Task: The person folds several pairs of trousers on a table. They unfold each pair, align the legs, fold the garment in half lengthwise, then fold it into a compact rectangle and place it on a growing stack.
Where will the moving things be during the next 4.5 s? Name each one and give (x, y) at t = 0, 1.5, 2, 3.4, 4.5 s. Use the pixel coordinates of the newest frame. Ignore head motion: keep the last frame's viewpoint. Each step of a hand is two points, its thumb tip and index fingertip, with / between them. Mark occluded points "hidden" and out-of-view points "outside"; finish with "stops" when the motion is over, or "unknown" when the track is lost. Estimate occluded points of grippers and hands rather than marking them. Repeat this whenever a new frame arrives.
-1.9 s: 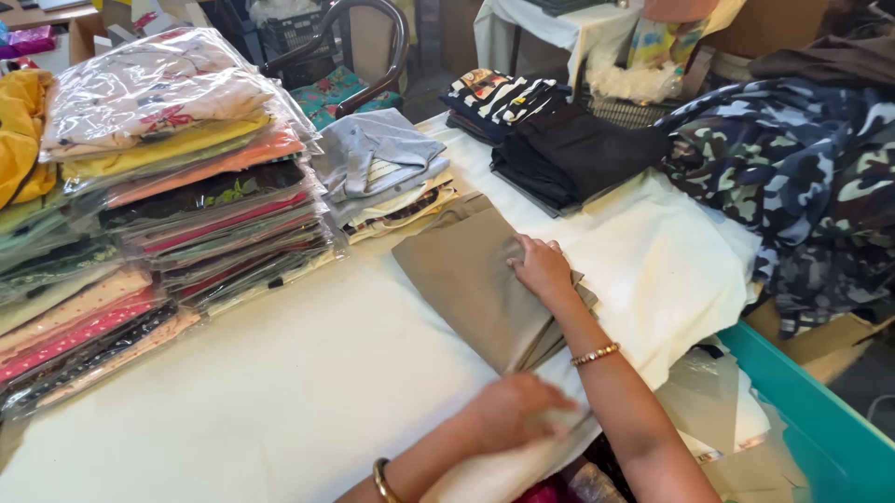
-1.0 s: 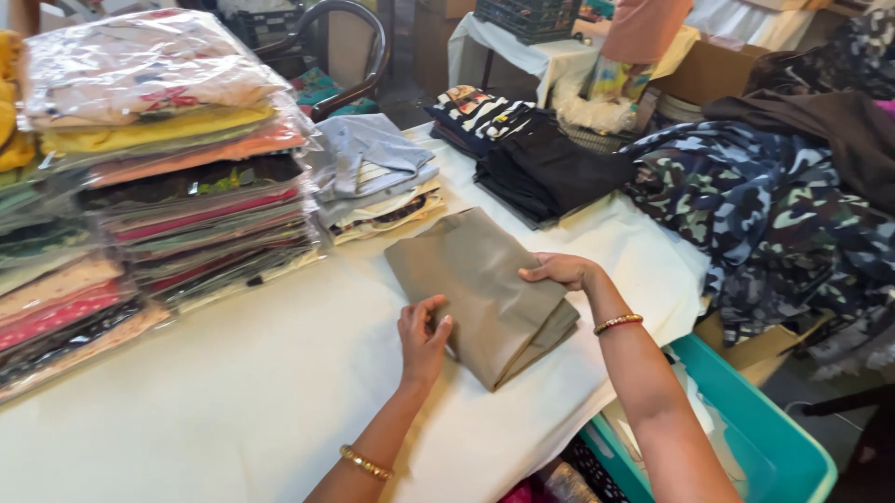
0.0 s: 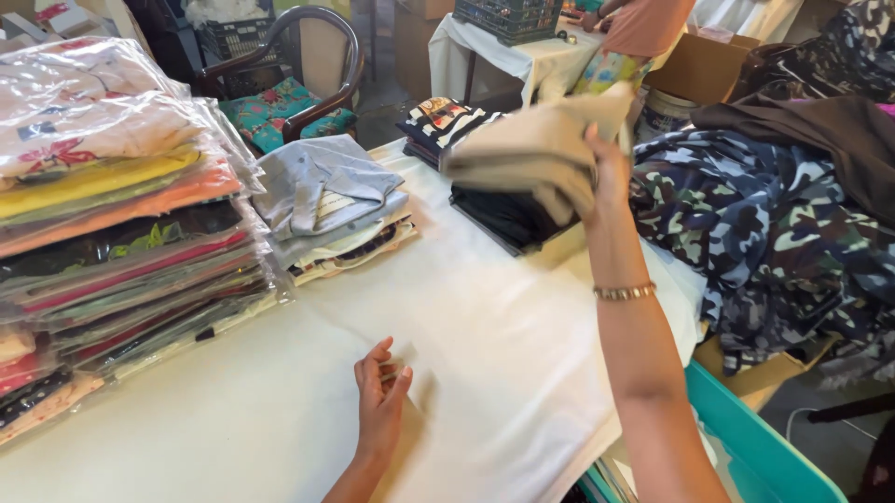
folded khaki trousers: (543, 148) (535, 162) (531, 167) (533, 143) (517, 185)
left hand: (407, 370)/(391, 341) (406, 377)/(390, 346) (407, 376)/(391, 344) (408, 377)/(398, 348) (277, 414)/(282, 371)
right hand: (592, 125)/(577, 120) (561, 184)/(570, 168) (569, 173)/(600, 164) (486, 178)/(503, 149) (364, 336)/(349, 306)

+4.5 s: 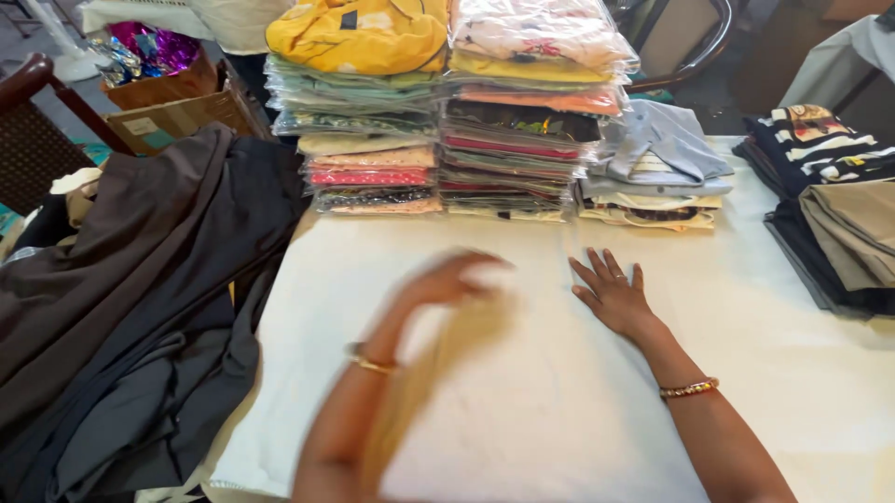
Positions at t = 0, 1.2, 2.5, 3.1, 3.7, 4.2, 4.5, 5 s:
black trousers: (189, 286) (185, 248) (403, 311) (523, 302) (470, 280) (474, 281) (512, 281) (582, 151)
left hand: (491, 305)/(507, 278) (209, 237)/(208, 250) (492, 399)/(529, 355) (417, 318)/(436, 287) (316, 283)/(326, 247) (320, 286)/(331, 249) (336, 308)/(345, 240) (265, 151)/(273, 130)
right hand: (574, 291)/(573, 261) (559, 291)/(555, 264) (577, 284)/(569, 263) (729, 284)/(735, 241) (602, 273)/(599, 249) (592, 274)/(591, 254) (737, 233)/(767, 210) outside

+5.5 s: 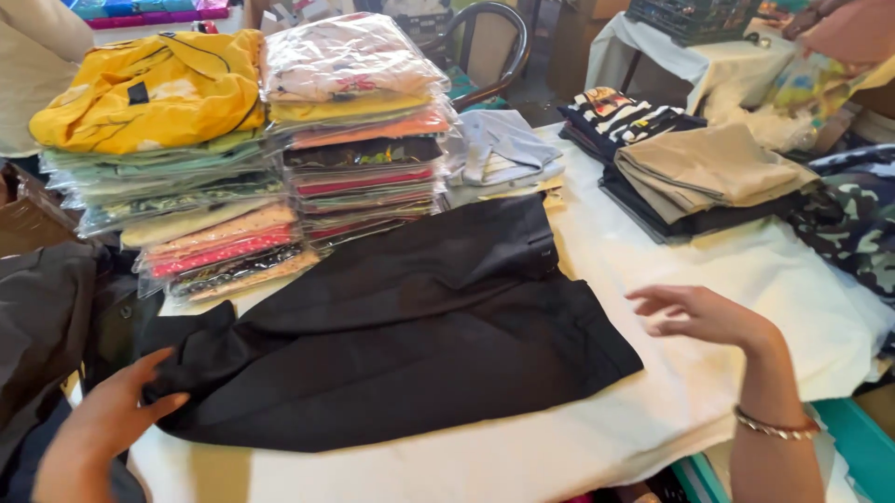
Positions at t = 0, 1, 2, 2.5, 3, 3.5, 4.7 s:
black trousers: (392, 342) (382, 332) (373, 336) (447, 304) (425, 310) (431, 311) (526, 298)
left hand: (181, 403)/(161, 355) (531, 284)/(536, 265) (534, 272)/(522, 268) (442, 316)/(441, 281) (289, 340)/(282, 343) (278, 336)/(274, 330) (242, 348)/(247, 340)
right hand: (651, 331)/(629, 297) (573, 323)/(545, 290) (535, 283)/(543, 262) (602, 227)/(616, 223) (611, 233)/(624, 229) (614, 231)/(628, 230) (718, 237)/(730, 233)

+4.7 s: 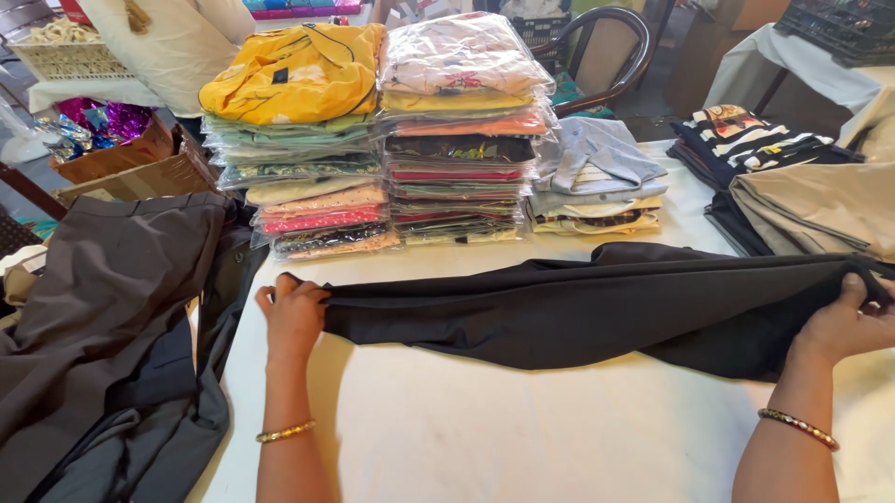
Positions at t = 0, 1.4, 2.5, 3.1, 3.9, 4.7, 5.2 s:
black trousers: (594, 310) (574, 229) (491, 316) (494, 339) (502, 342) (498, 344) (506, 343)
left hand: (322, 304)/(326, 298) (217, 226)/(206, 218) (186, 379)/(208, 363) (205, 405)/(210, 400) (466, 370)/(470, 326) (413, 314)/(403, 278) (342, 308)/(328, 279)
right hand: (842, 284)/(861, 282) (860, 147)/outside (770, 420)/(749, 378) (815, 446)/(776, 404) (632, 364)/(628, 326) (640, 275)/(657, 245) (641, 276)/(658, 244)

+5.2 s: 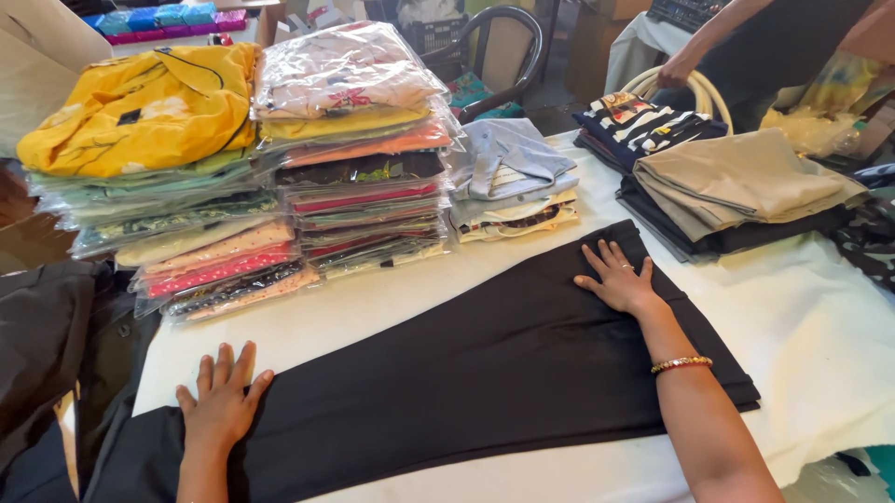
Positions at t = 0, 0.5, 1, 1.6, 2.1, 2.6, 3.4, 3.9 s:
black trousers: (454, 374) (458, 361) (450, 365) (451, 366) (453, 369) (542, 342) (549, 351) (565, 352)
left hand: (269, 375)/(247, 344) (442, 404)/(443, 355) (217, 439)/(195, 404) unknown
right hand: (575, 279)/(585, 244) (521, 309)/(518, 269) (604, 303)/(605, 267) (631, 341)/(629, 313) (626, 343)/(623, 316) (632, 339)/(629, 314) (520, 347)/(519, 308) (604, 321)/(600, 292)

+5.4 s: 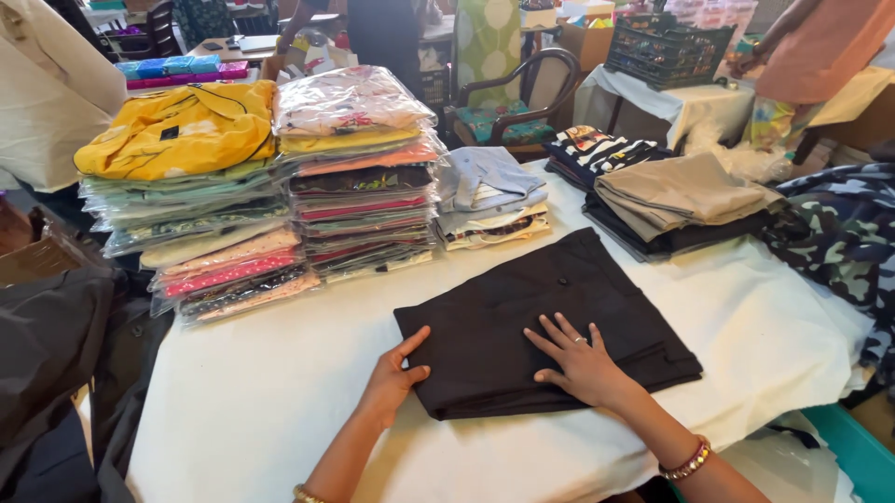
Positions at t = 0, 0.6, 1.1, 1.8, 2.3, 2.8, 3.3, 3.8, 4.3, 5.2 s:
black trousers: (538, 333) (489, 348) (491, 350) (487, 349) (484, 351) (491, 352) stops
left hand: (426, 370)/(427, 329) (368, 367)/(360, 341) (369, 368)/(361, 342) (370, 376)/(358, 340) (397, 362)/(387, 325) (405, 383)/(391, 344) (396, 385)/(381, 349) (402, 389)/(390, 348) (450, 378)/(437, 333) (380, 381)/(364, 362)
right hand: (536, 378)/(529, 332) (492, 397)/(477, 343) (465, 382)/(453, 336) (493, 375)/(480, 330) (543, 356)/(538, 310) (561, 338)/(565, 301) (563, 333)/(571, 282) (579, 320)/(581, 279) (527, 345)/(522, 307) (560, 322)/(561, 297)

